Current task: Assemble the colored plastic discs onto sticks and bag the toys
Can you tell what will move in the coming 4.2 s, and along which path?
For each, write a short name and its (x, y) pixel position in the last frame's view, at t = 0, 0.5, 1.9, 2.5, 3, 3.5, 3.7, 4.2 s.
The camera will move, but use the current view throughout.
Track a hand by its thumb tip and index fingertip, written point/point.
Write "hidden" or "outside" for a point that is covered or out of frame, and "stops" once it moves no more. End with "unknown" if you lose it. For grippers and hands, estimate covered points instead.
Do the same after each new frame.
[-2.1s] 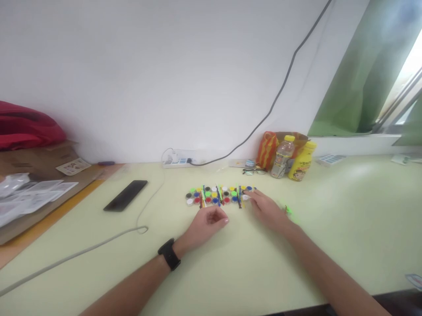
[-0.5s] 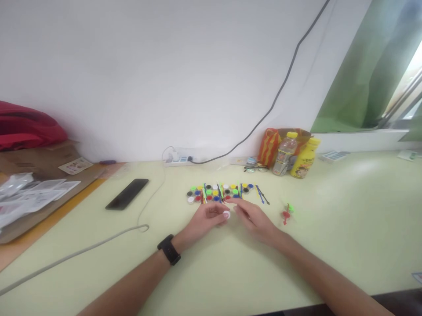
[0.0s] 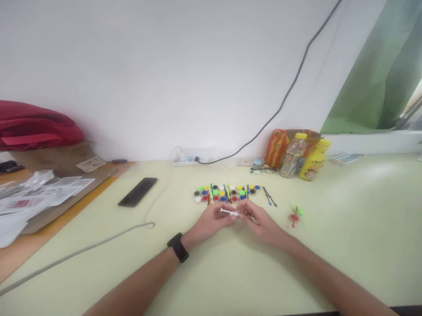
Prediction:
white plastic stick: (230, 212) (230, 214) (235, 218) (239, 216) (240, 218) (239, 216) stops
right hand: (241, 213)/(239, 215) (239, 215)/(240, 219) (244, 208)/(240, 200) (249, 201)/(256, 229) (241, 213)/(240, 210) (248, 201)/(244, 189) (248, 199)/(260, 225) (247, 200)/(242, 208)

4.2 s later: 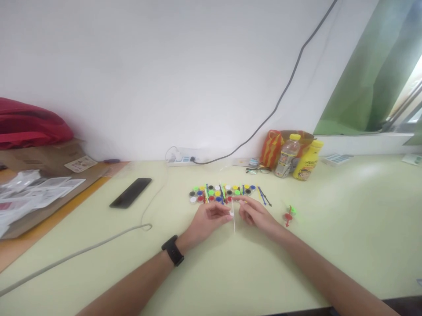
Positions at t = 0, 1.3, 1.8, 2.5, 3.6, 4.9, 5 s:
white plastic disc: (231, 212) (235, 224) hidden hidden hidden hidden hidden
white plastic stick: (233, 216) (238, 228) hidden hidden hidden (293, 216) (293, 216)
left hand: (232, 219)/(229, 214) (238, 236)/(231, 228) (237, 227)/(233, 229) stops
right hand: (242, 200)/(237, 208) (234, 222)/(234, 221) (248, 222)/(243, 217) (283, 212)/(275, 211) (268, 200)/(267, 204) (257, 201)/(250, 199) (257, 200)/(252, 199)

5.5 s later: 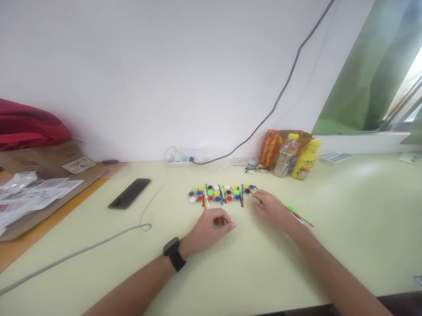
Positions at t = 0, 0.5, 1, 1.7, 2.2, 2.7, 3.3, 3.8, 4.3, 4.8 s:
black plastic disc: hidden (245, 212) (237, 227) (227, 214) (227, 211) (225, 211) (231, 216) (230, 212) stops
black plastic stick: (258, 199) (254, 207) (239, 215) (230, 213) (229, 211) (227, 213) (232, 221) (231, 215) (232, 217) (232, 212)
left hand: (235, 224)/(231, 228) (234, 226)/(234, 211) (237, 229)/(239, 220) (234, 220)/(235, 214) (230, 215)/(235, 212) (228, 214)/(231, 212) (232, 216)/(233, 213) (230, 213)/(230, 209) stops
right hand: (256, 202)/(251, 201) (259, 210)/(257, 215) (245, 216)/(241, 216) (234, 215)/(235, 220) (234, 215)/(235, 218) (236, 214)/(238, 218) (238, 207)/(236, 207) (240, 207)/(235, 192) (236, 213)/(241, 214) (237, 211)/(234, 202)

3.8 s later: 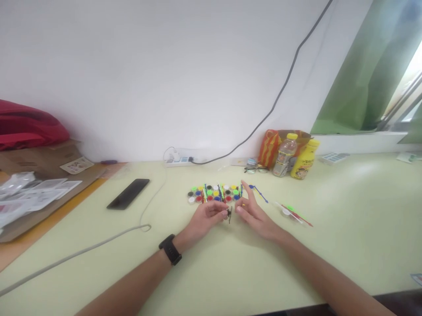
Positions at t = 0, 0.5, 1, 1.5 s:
right hand: (239, 207)/(234, 193) (235, 213)/(240, 214) (236, 211)/(232, 202) (236, 210)/(232, 205)

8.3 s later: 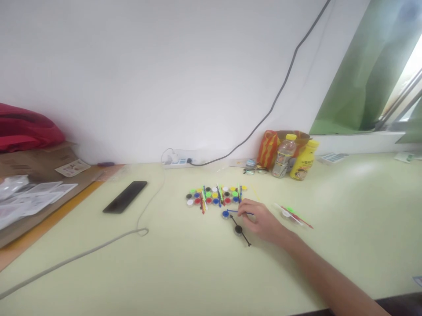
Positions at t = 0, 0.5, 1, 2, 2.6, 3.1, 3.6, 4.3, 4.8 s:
blue plastic stick: (237, 212) (239, 214) (238, 212) (235, 204) (231, 201) (226, 209) (223, 217) (222, 218) (232, 216)
right hand: (246, 217)/(241, 223) (244, 218)/(238, 224) (243, 215)/(235, 219) (246, 207)/(239, 208) (242, 204)/(238, 203) (239, 209)/(233, 208) (237, 215)/(234, 213) (235, 215)/(233, 216) (241, 206)/(235, 200)

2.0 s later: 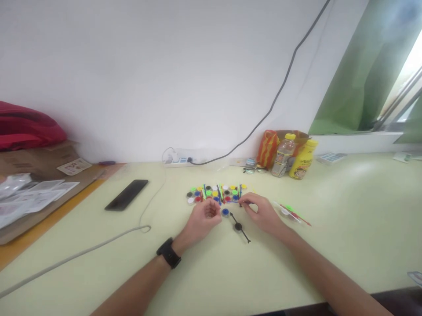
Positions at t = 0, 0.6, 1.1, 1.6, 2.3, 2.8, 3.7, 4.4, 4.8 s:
blue plastic stick: (235, 202) (231, 199) (226, 206) (223, 214) (221, 215) (231, 213) (230, 214) (221, 209) (225, 217)
left hand: (220, 217)/(220, 213) (224, 217)/(230, 212) (225, 222)/(226, 219) (229, 217)/(230, 210) (227, 216)/(229, 213) (229, 217)/(230, 211) (228, 211)/(232, 205) (220, 204)/(223, 205) (228, 218)/(230, 213)
right hand: (245, 205)/(239, 206) (241, 201)/(237, 201) (238, 206)/(232, 205) (236, 212)/(233, 210) (234, 212)/(233, 213) (240, 203)/(234, 198) (253, 192)/(250, 218) (235, 220)/(237, 220) (241, 230)/(240, 224)

